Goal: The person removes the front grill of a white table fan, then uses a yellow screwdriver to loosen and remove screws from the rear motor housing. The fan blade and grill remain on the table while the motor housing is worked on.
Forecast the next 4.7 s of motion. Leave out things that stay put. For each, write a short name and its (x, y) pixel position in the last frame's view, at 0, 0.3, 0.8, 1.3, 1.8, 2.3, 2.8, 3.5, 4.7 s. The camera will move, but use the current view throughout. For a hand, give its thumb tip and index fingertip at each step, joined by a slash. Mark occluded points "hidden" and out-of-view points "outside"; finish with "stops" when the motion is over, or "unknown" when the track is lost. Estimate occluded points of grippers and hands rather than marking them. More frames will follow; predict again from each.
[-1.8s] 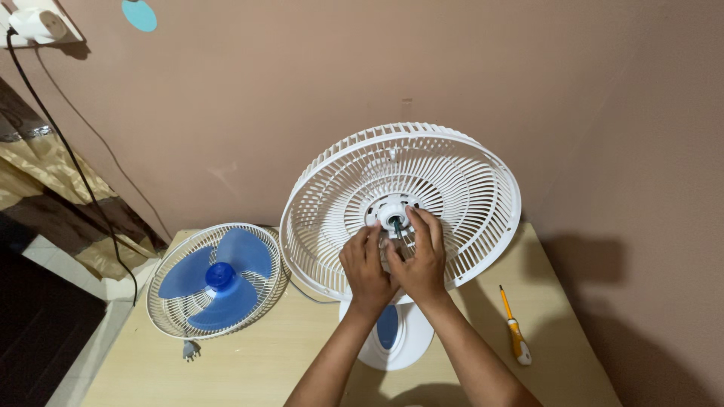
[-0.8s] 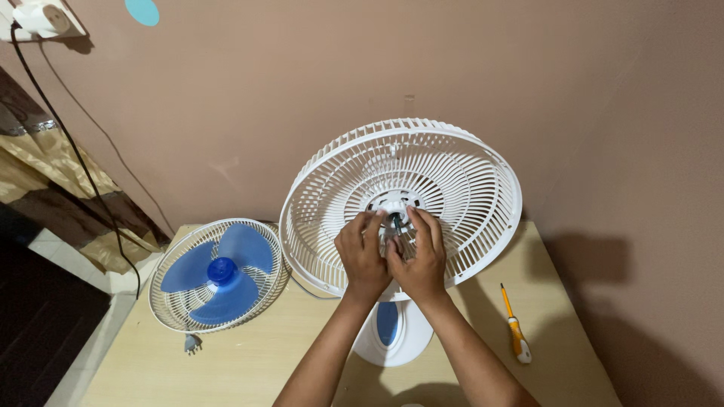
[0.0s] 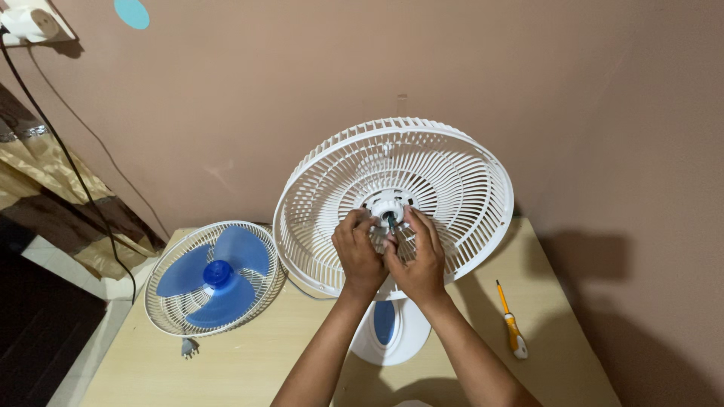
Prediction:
left hand: (390, 235)/(372, 215) (394, 231)/(381, 203) (398, 234)/(373, 219) (401, 240)/(379, 207) (399, 228)/(373, 211) (398, 233)/(377, 205) (401, 227)/(375, 204) (401, 235)/(371, 222) (395, 233)/(382, 203)

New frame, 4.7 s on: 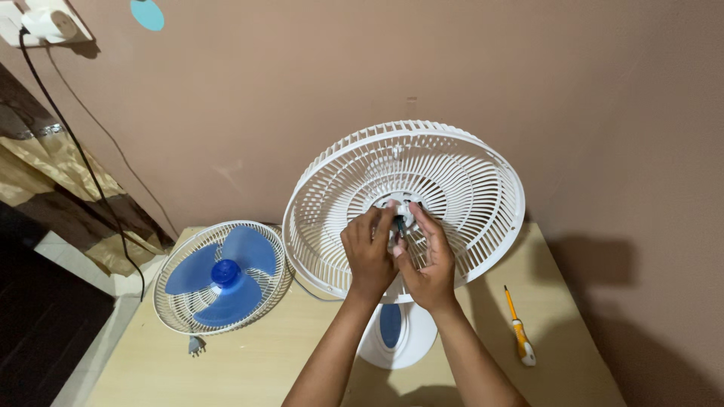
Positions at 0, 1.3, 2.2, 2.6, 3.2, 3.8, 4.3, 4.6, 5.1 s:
white plastic retaining nut: (402, 215) (402, 216) (398, 229) (404, 269) (295, 295) (201, 282) (225, 264) stops
left hand: (403, 236)/(390, 205) (412, 235)/(391, 208) (397, 247)/(384, 238) (412, 289)/(404, 259) (310, 317)/(303, 294) (215, 286)/(210, 287) (238, 267)/(236, 268) (230, 270)/(231, 273) (233, 271)/(234, 268)
right hand: (400, 248)/(417, 209) (402, 252)/(420, 213) (396, 246)/(403, 213) (411, 276)/(412, 254) (337, 309)/(336, 289) (304, 362)/(304, 347) (338, 379)/(342, 366) (339, 373)/(345, 364) (355, 342)/(358, 329)

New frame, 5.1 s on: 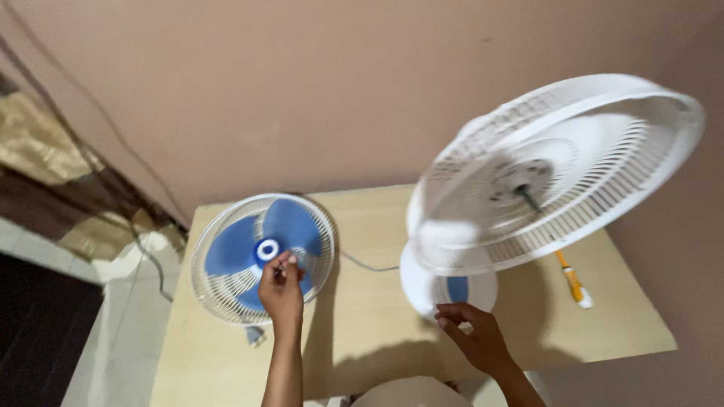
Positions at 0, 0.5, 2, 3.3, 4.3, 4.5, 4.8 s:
white rear fan grille: (526, 181) (526, 181) (523, 206) (376, 301) (258, 251) stops
left hand: (292, 260)/(289, 256) (391, 260)/(366, 223) (411, 252)/(399, 228) (277, 389)/(276, 354) (219, 316)/(230, 307) (222, 311)/(232, 301) (227, 310)/(236, 300)
right hand: (443, 322)/(440, 307) (597, 272)/(602, 263) (623, 228)/(625, 203) (479, 313)/(477, 287) (515, 331)/(502, 325) (533, 339)/(519, 332) (552, 337)/(537, 333)

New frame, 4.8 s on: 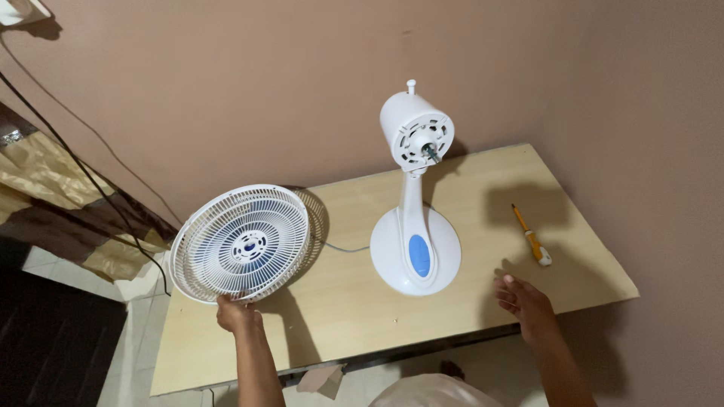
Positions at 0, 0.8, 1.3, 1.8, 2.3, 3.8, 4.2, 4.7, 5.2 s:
white rear fan grille: (248, 246) (263, 244) (273, 248) stops
yellow screwdriver: (532, 237) (532, 237) (529, 234) (527, 235) (528, 239) (484, 203) (461, 224) (443, 205) (431, 198)
left hand: (222, 293)/(230, 286) (232, 295)/(229, 298) (235, 301)/(232, 295) (240, 295)/(238, 299) (255, 270)/(205, 292) (419, 171)/(409, 160) (426, 171)/(398, 146) (408, 166)/(364, 115) (407, 167)/(370, 118)
right hand: (509, 277)/(502, 277) (533, 248)/(531, 251) (529, 251)/(531, 251) (528, 250)/(542, 241) (527, 253)/(536, 246) (505, 224)/(485, 219) (485, 249)/(470, 231) (459, 238)/(460, 211) (440, 232)/(448, 203)

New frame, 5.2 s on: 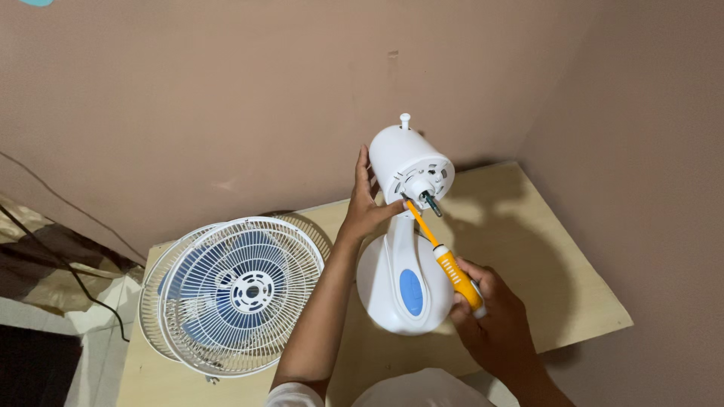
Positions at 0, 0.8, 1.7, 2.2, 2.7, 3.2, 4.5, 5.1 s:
yellow screwdriver: (443, 256) (444, 257) (436, 245) (449, 272) (381, 297) (374, 330) (418, 284) (421, 296)
left hand: (407, 206)/(363, 147) (406, 203)/(362, 149) (408, 203)/(362, 148) (386, 242)/(377, 203) (326, 236)/(347, 260) (200, 243)/(231, 252) (391, 297)/(396, 281) (394, 305)/(396, 286)
right hand: (457, 299)/(463, 262) (457, 303)/(457, 262) (456, 282)/(447, 247) (456, 304)/(461, 274) (380, 310)/(387, 303) (371, 343)/(380, 336) (434, 299)/(417, 274) (433, 310)/(418, 294)

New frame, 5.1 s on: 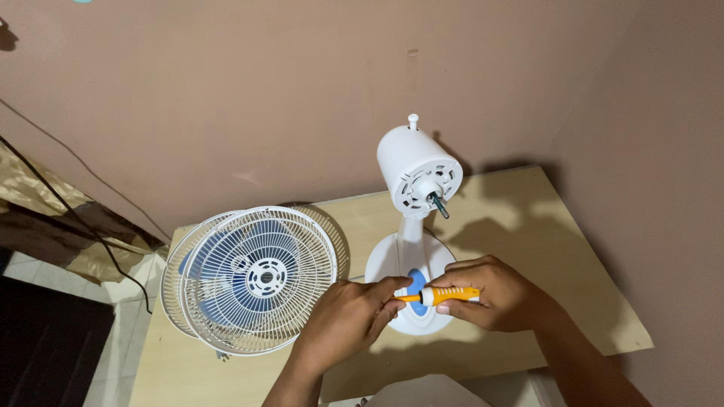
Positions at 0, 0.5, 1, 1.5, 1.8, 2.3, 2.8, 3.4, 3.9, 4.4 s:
yellow screwdriver: (431, 296) (430, 298) (429, 302) (416, 292) (413, 288) (400, 318) (397, 315) (396, 311) (408, 290) (481, 243)
left hand: (402, 304)/(405, 284) (404, 306)/(406, 285) (405, 310)/(405, 290) (396, 297)/(391, 267) (376, 268)/(330, 211) (334, 244)/(332, 279) (328, 240)/(325, 273) (346, 246)/(339, 275) (359, 234)/(372, 239) (403, 203)/(359, 164)
right hand: (443, 312)/(428, 293) (444, 311)/(431, 297) (439, 314)/(431, 306) (426, 307)/(416, 297) (423, 301)/(416, 306) (399, 329)/(399, 310) (395, 328)/(401, 306) (393, 330)/(392, 312) (414, 315)/(405, 297) (486, 270)/(494, 241)

